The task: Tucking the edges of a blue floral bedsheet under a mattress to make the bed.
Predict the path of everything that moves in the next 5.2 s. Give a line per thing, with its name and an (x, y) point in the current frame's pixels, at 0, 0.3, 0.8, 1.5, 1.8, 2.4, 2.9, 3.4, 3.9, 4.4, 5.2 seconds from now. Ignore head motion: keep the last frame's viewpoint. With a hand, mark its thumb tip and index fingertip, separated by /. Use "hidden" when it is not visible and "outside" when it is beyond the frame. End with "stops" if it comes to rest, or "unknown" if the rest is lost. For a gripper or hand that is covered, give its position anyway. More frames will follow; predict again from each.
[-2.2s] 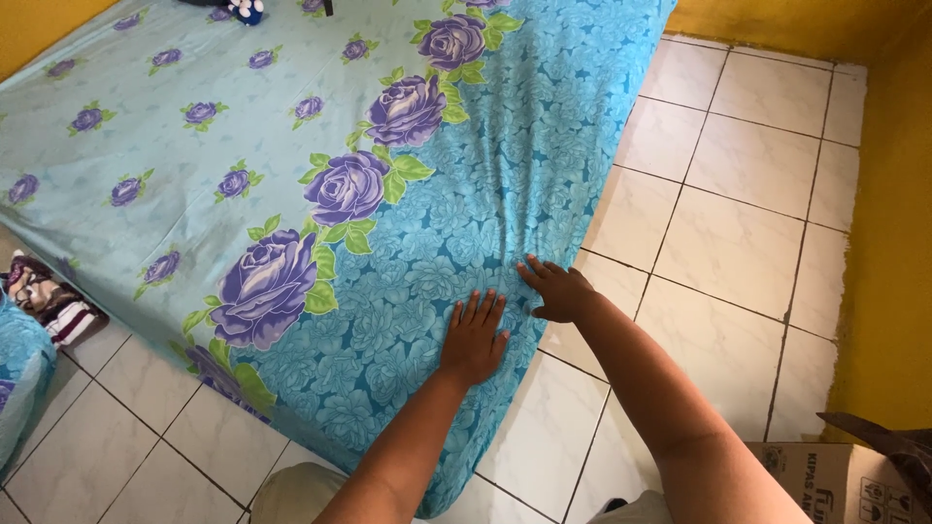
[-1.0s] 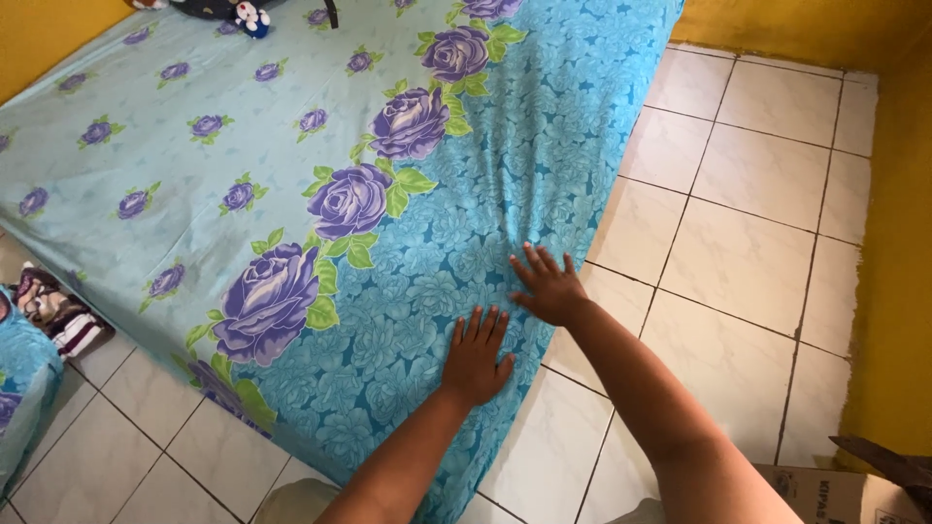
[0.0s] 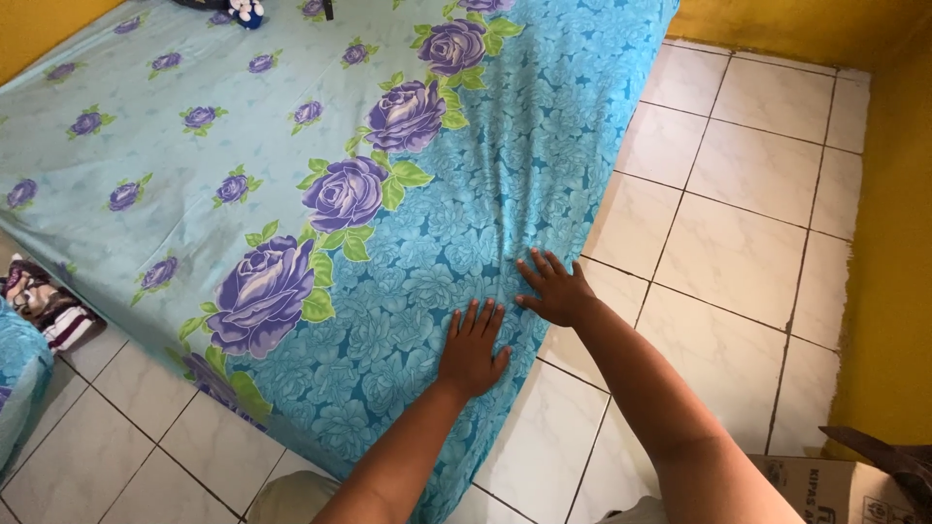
blue floral bedsheet: (348, 188) (348, 188) (348, 188) (370, 176) (367, 175) (363, 177) (361, 180) (360, 207) (369, 195) stops
left hand: (509, 346)/(501, 307) (508, 346)/(501, 307) (514, 319)/(502, 289) (534, 236)/(519, 205) (536, 232)/(521, 202) (530, 227)/(517, 197) (528, 226)/(514, 200) (535, 216)/(519, 191) (502, 229)/(490, 199) (408, 177)/(394, 134) (541, 109)/(513, 72)
right hand: (513, 298)/(518, 264) (515, 299)/(516, 265) (521, 281)/(527, 244) (538, 221)/(553, 198) (531, 188)/(549, 164) (527, 175)/(537, 148) (526, 168)/(538, 140) (524, 191)/(531, 158) (523, 199)/(541, 176) (431, 136)/(450, 91) (557, 15)/(589, 12)

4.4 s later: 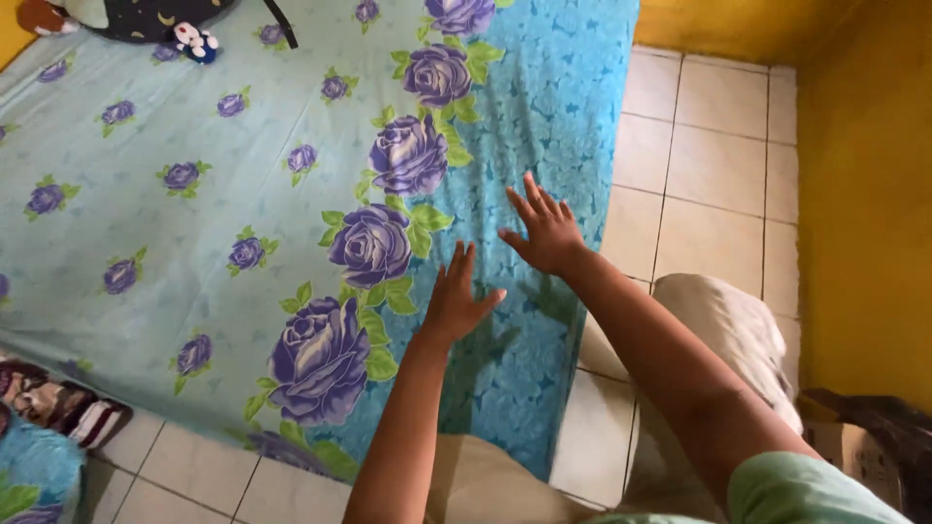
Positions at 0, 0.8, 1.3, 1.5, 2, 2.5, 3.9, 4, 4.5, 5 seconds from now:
blue floral bedsheet: (357, 226) (357, 226) (357, 226) (357, 226) (440, 235) (448, 218) (432, 185) (431, 185) (440, 159) (440, 160)
left hand: (508, 290)/(475, 242) (585, 193)/(551, 157) (566, 144)/(529, 135) (548, 147)/(515, 147) (537, 150)/(506, 145) (534, 147)/(505, 141) (569, 133)/(542, 154) (569, 132)/(542, 154) (587, 140)/(568, 160) (598, 151)/(592, 162)
right hand: (501, 234)/(510, 190) (587, 105)/(605, 91) (548, 99)/(549, 74) (536, 122)/(528, 102) (523, 125)/(513, 105) (524, 120)/(514, 100) (530, 136)/(512, 114) (531, 135)/(513, 113) (566, 127)/(536, 112) (590, 140)/(574, 143)

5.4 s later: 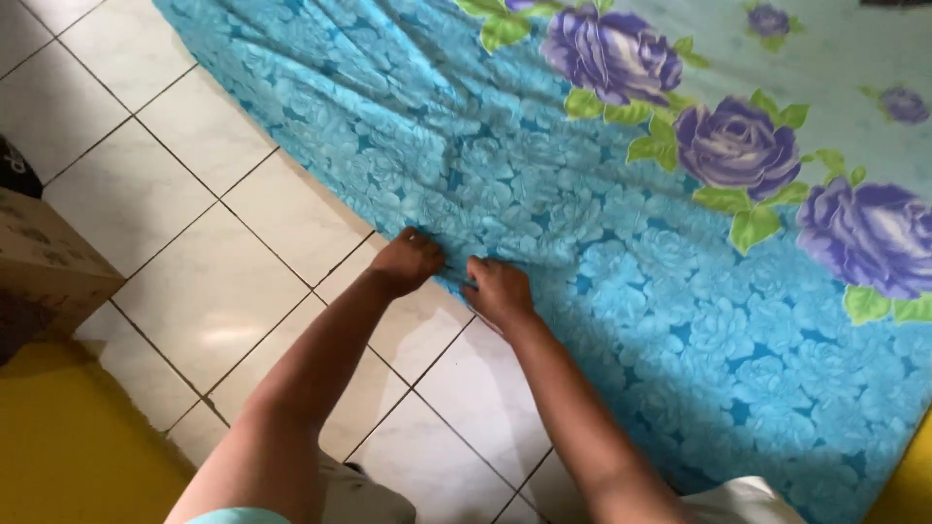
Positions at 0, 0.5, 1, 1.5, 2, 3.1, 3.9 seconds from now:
left hand: (433, 269)/(430, 265) (434, 262)/(436, 266) (415, 283)/(423, 264) (417, 274)/(422, 274) (430, 292)/(432, 273) (526, 337)/(533, 328) (553, 351)/(569, 326)
right hand: (463, 289)/(475, 279) (467, 290)/(471, 292) (454, 287)/(462, 289) (458, 296)/(459, 296) (454, 305)/(462, 300) (563, 354)/(575, 360) (608, 300)/(618, 304)

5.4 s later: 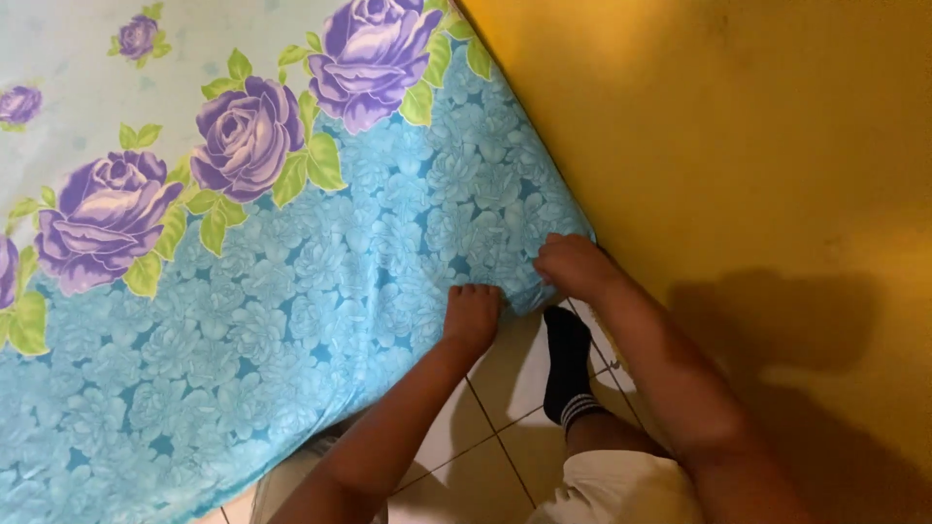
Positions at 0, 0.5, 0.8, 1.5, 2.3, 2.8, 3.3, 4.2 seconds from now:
blue floral bedsheet: (240, 226) (265, 234) (302, 224) (363, 195) (325, 188) (302, 188) (255, 195) (214, 212)
left hand: (495, 308)/(488, 301) (506, 309)/(502, 308) (525, 313)/(509, 304) (582, 284)/(568, 287) (555, 304)/(574, 252) (553, 292)/(556, 243) (458, 249)/(423, 211) (387, 240)/(350, 219)
right hand: (540, 276)/(553, 275) (582, 280)/(588, 279) (600, 258)/(602, 266) (594, 263)/(579, 264) (585, 270)/(578, 270) (607, 268)/(589, 281) (470, 232)/(482, 189) (399, 212)/(386, 172)

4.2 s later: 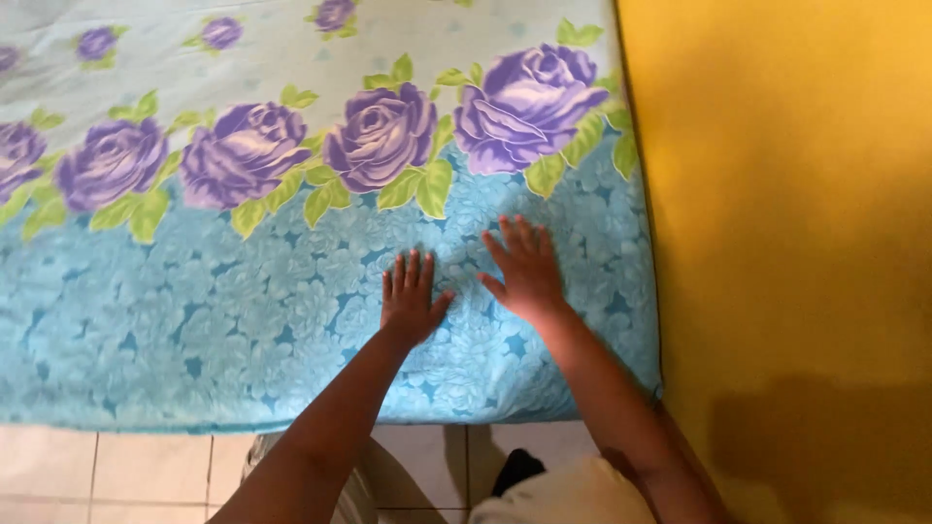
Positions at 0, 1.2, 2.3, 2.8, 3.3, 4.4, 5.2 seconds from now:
blue floral bedsheet: (320, 211) (290, 211) (256, 300) (279, 294) (268, 293) (275, 302) (272, 305)
left hand: (455, 294)/(432, 256) (290, 375)/(247, 360) (202, 432)/(196, 432) (246, 428)/(250, 429) (251, 417)/(267, 408) (263, 407)/(274, 405) (286, 410)/(294, 403)
right hand: (478, 276)/(483, 235) (308, 332)/(293, 297) (222, 400)/(249, 355) (245, 413)/(253, 359) (222, 422)/(191, 411) (220, 418)/(181, 418) (220, 422)/(186, 419)

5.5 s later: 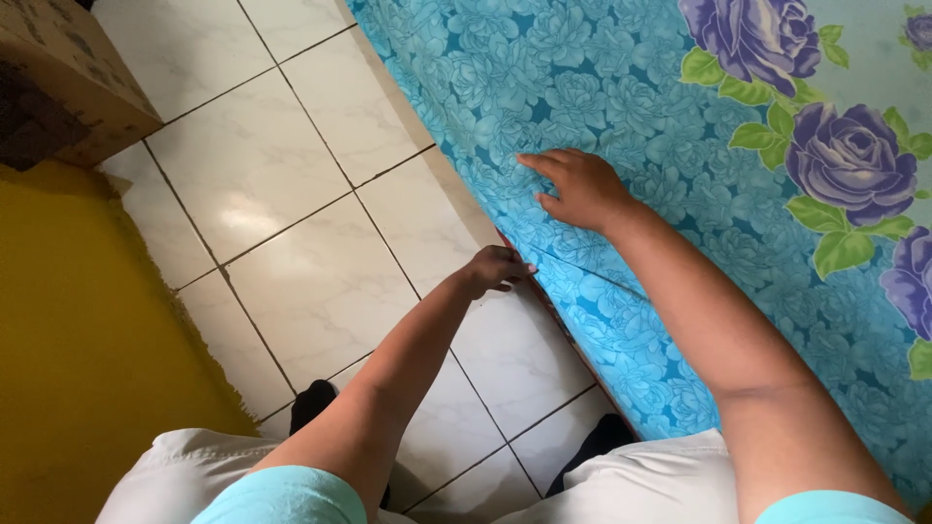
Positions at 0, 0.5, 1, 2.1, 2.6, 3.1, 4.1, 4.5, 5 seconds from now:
blue floral bedsheet: (699, 182) (698, 184) (704, 167) (698, 150) (585, 45) stops
left hand: (533, 269)/(522, 270) (526, 271)/(522, 275) (516, 215)/(487, 184) (497, 218)/(492, 230) (422, 188)/(408, 158) (369, 229)/(348, 166) (363, 236)/(359, 167) stops
right hand: (541, 194)/(521, 158) (548, 205)/(528, 171) (534, 213)/(529, 186) (522, 249)/(524, 249) (438, 180)/(442, 155) (452, 200)/(441, 154) (443, 223)/(425, 193) stops

